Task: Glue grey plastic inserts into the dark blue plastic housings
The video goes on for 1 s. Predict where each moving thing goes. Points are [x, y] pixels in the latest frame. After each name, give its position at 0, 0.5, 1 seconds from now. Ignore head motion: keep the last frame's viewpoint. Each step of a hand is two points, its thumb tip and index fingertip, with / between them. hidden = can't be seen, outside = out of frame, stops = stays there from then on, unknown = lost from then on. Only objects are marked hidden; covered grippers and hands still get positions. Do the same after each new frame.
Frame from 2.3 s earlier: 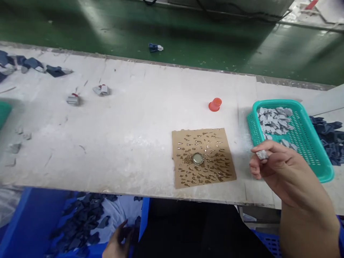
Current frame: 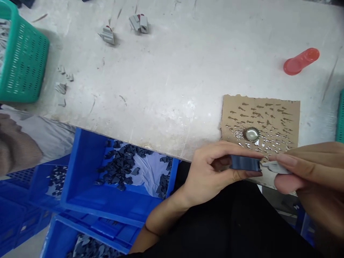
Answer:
grey plastic insert: hidden [263, 166] [279, 159]
dark blue plastic housing: [245, 163] [244, 165] [257, 156]
left hand: [273, 184]/[268, 160] [260, 181]/[266, 157] [270, 160]/[257, 162]

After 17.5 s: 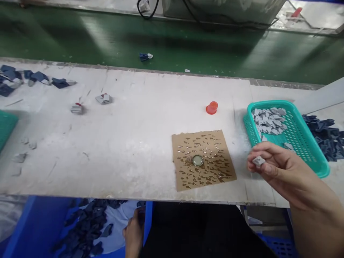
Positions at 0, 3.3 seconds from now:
left hand: [145, 216]/[149, 211] [151, 221]/[152, 204]
right hand: [258, 164]/[253, 155] [273, 154]/[257, 150]

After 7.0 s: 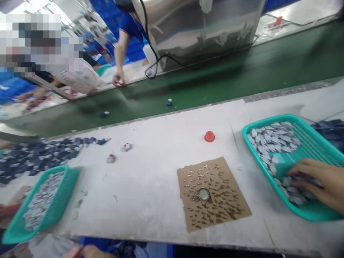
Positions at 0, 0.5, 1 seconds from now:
grey plastic insert: hidden [292, 193] [239, 207]
right hand: [286, 181]/[284, 181] [293, 195]/[282, 178] [230, 212]/[234, 202]

